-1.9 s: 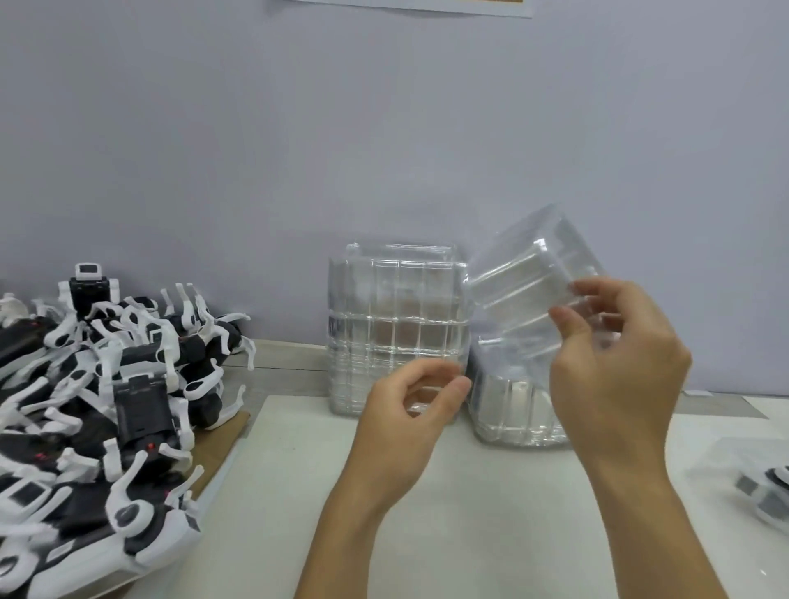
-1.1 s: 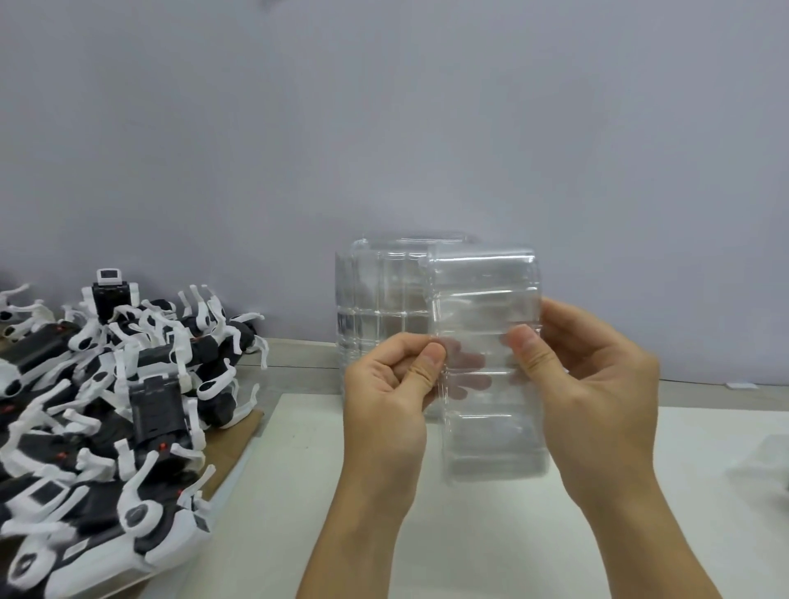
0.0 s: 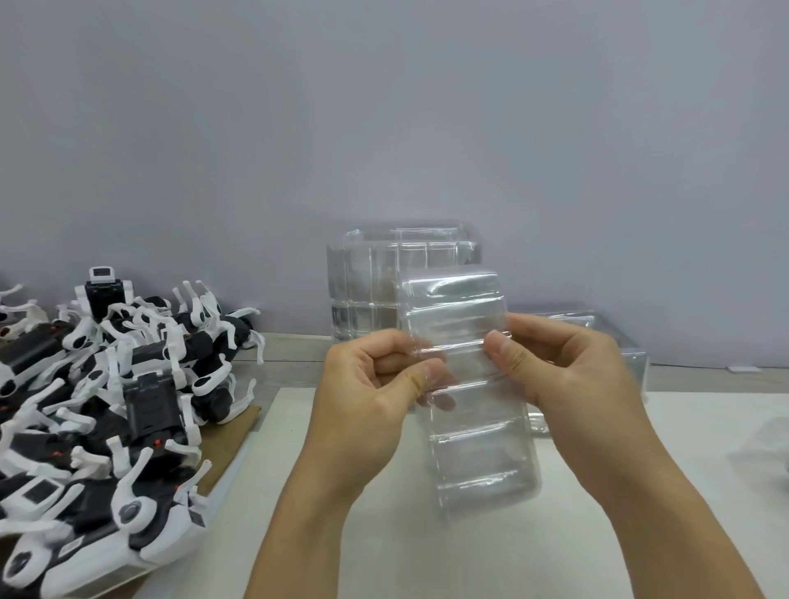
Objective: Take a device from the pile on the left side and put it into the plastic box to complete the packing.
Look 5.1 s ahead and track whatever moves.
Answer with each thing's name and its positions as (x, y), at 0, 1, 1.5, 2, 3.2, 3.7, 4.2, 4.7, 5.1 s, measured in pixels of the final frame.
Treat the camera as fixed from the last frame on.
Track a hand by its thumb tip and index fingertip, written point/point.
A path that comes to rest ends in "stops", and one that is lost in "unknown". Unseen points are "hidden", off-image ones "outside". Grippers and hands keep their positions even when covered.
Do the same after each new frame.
clear plastic tray: (476, 389) (636, 269) (589, 301) (616, 299) (406, 540) (437, 545) (445, 529) stops
clear plastic tray: (466, 389) (303, 335) (281, 424) (408, 207) (423, 219) stops
left hand: (435, 363)/(439, 353) (262, 370)/(250, 354) (225, 460)/(235, 443) (390, 227)/(408, 211) (337, 489)/(329, 454) (344, 498)/(343, 464) (200, 508)/(224, 511) (184, 502)/(217, 513) (249, 503)/(259, 512)
right hand: (487, 339)/(477, 321) (675, 230)/(666, 199) (588, 316)/(550, 288) (612, 348)/(618, 295) (398, 548)/(387, 509) (513, 508)/(515, 441) (531, 503)/(526, 441) (528, 505)/(527, 442) (526, 509)/(526, 441)

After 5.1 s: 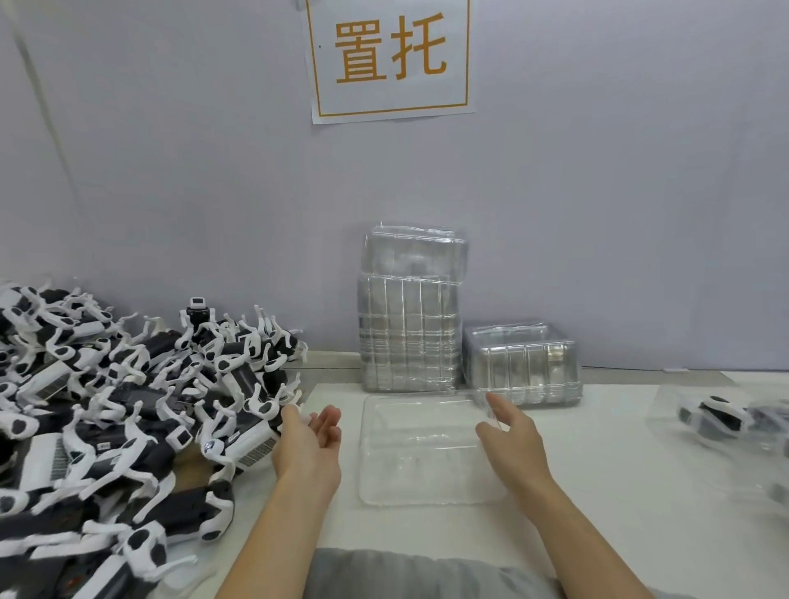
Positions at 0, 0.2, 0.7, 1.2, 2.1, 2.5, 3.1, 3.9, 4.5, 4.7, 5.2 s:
clear plastic tray: (429, 451) (434, 452) (439, 450) (441, 464) (417, 464) (449, 481) (456, 486) stops
black and white robot dog: (250, 441) (252, 438) (323, 348) (385, 358) (465, 363) (446, 405) (439, 419) (438, 426) stops
left hand: (308, 412)/(315, 415) (304, 406)/(318, 408) (358, 376)/(363, 396) (340, 366)/(353, 378) (373, 415)/(365, 397) (399, 429)/(407, 411) (416, 441)/(430, 416) (415, 435)/(428, 417) (409, 433)/(422, 411) (416, 432)/(424, 411) (407, 437)/(418, 411)
right hand: (482, 428)/(485, 392) (488, 430)/(487, 391) (496, 430)/(485, 387) (485, 415)/(481, 380) (466, 381)/(472, 358) (457, 426)/(450, 390) (460, 433)/(432, 414) (465, 440)/(432, 427) (467, 440)/(436, 416) (464, 440)/(434, 415) (444, 443)/(439, 431)

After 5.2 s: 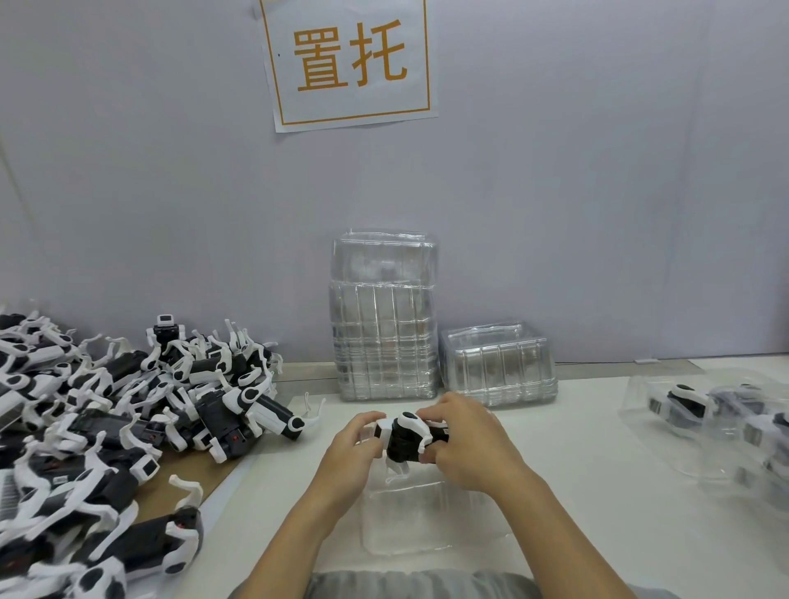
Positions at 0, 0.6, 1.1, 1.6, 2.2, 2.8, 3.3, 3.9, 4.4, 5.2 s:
black and white robot dog: (414, 438) (418, 442) (417, 444) (417, 447) (415, 455) (416, 459) (419, 461) (431, 456) (429, 457) (419, 455)
left hand: (382, 447)/(393, 419) (382, 422)/(389, 417) (381, 422)/(381, 416) (382, 427)/(382, 423) (376, 447)/(379, 423) (389, 432)/(393, 422) (412, 437)/(398, 443) (409, 436)/(396, 440) (409, 439)/(395, 438) (382, 415)/(388, 430)
right hand: (419, 450)/(414, 438) (414, 455)/(406, 418) (412, 457)/(406, 416) (413, 456)/(415, 429) (413, 457)/(403, 424) (413, 462)/(401, 430) (414, 459)/(400, 436) (457, 421)/(457, 418) (455, 426)/(456, 423) (402, 433)/(388, 426)

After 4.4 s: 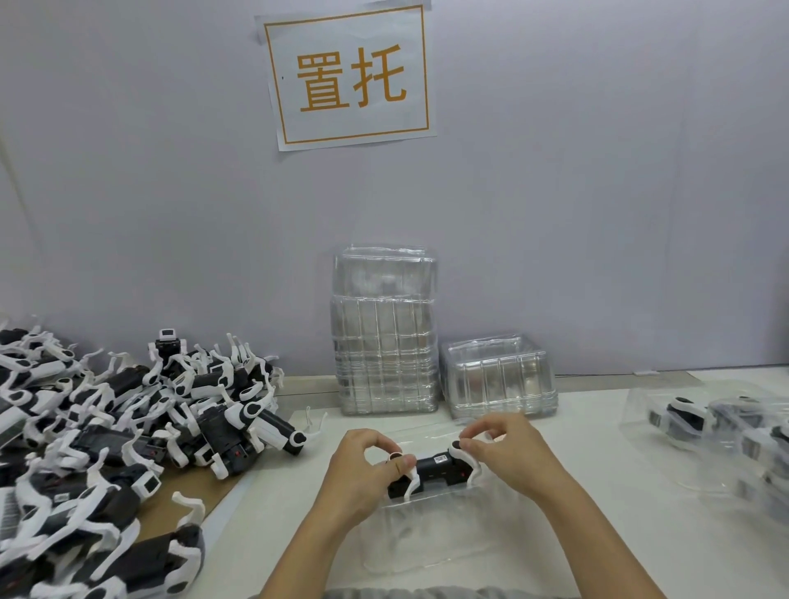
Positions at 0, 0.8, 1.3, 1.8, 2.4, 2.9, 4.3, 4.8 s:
clear plastic tray: (432, 504) (433, 497) (428, 496) (431, 498) (393, 414) (372, 416) (383, 414) (397, 402)
black and white robot dog: (432, 472) (420, 470) (437, 467) (439, 464) (387, 402) (373, 389) (384, 394) (385, 406)
left hand: (411, 454)/(397, 452) (384, 430)/(390, 444) (416, 436)/(416, 428) (466, 515)/(440, 453) (417, 414)/(396, 403) (331, 381)/(374, 385) (369, 389)/(382, 384) (420, 436)/(390, 394)
right hand: (457, 441)/(458, 437) (404, 448)/(390, 440) (455, 412)/(436, 407) (474, 429)/(454, 412) (481, 406)/(463, 397) (412, 411)/(406, 387) (430, 406)/(430, 381) (473, 389)/(468, 367)

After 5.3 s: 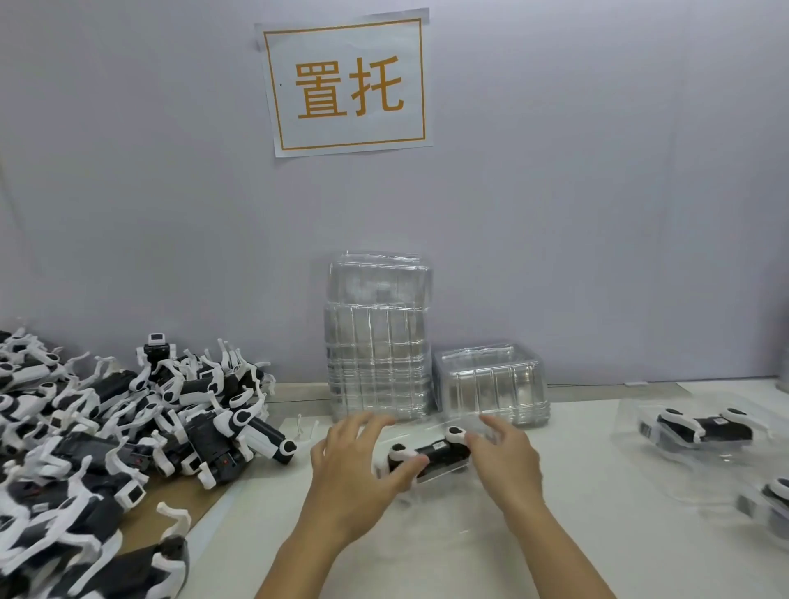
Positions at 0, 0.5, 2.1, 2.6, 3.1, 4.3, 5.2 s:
clear plastic tray: (434, 475) (536, 466) (695, 434) stops
black and white robot dog: (430, 456) (528, 442) (703, 430) stops
short stack of clear trays: (492, 387) (492, 387) (492, 387) (492, 387) (492, 387) (466, 447) (466, 443)
left hand: (426, 456)/(404, 418) (393, 440)/(396, 430) (390, 457)/(400, 446) (390, 462)/(401, 452) (389, 460)/(399, 450) (442, 486)/(416, 453) (423, 460)/(413, 457)
right hand: (468, 433)/(478, 409) (412, 440)/(403, 410) (584, 461)/(580, 436) unknown

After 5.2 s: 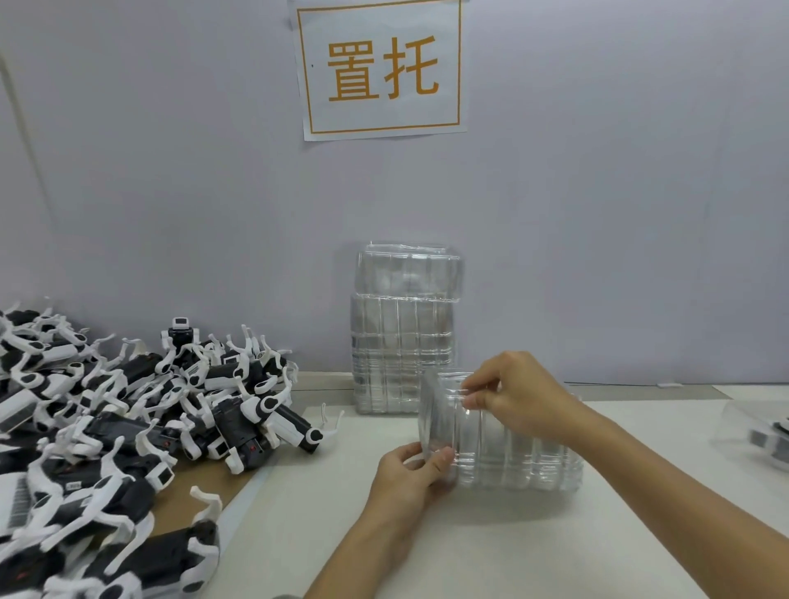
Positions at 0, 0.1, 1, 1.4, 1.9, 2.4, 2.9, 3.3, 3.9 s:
black and white robot dog: (288, 424) (288, 424) (288, 424) (288, 424) (283, 421) (291, 417) (391, 362) (450, 356) (403, 381)
short stack of clear trays: (502, 438) (502, 437) (560, 395) stops
clear plastic tray: (499, 417) (500, 415) (499, 309) (434, 418) (467, 491) (466, 490) (458, 493) stops
left hand: (456, 453)/(443, 450) (454, 457)/(445, 453) (452, 435)/(449, 429) (375, 393)/(367, 386) (333, 425)/(334, 433) (333, 414)/(322, 410) (429, 372)/(418, 356) (400, 388)/(392, 351) (390, 376)/(391, 367)
right hand: (463, 401)/(465, 398) (463, 398)/(464, 396) (458, 346)/(454, 325) (389, 472)/(383, 443) (463, 435)/(453, 442) (461, 434)/(449, 443) (392, 440)/(399, 355) (464, 344)/(464, 354) (447, 364)/(441, 362)

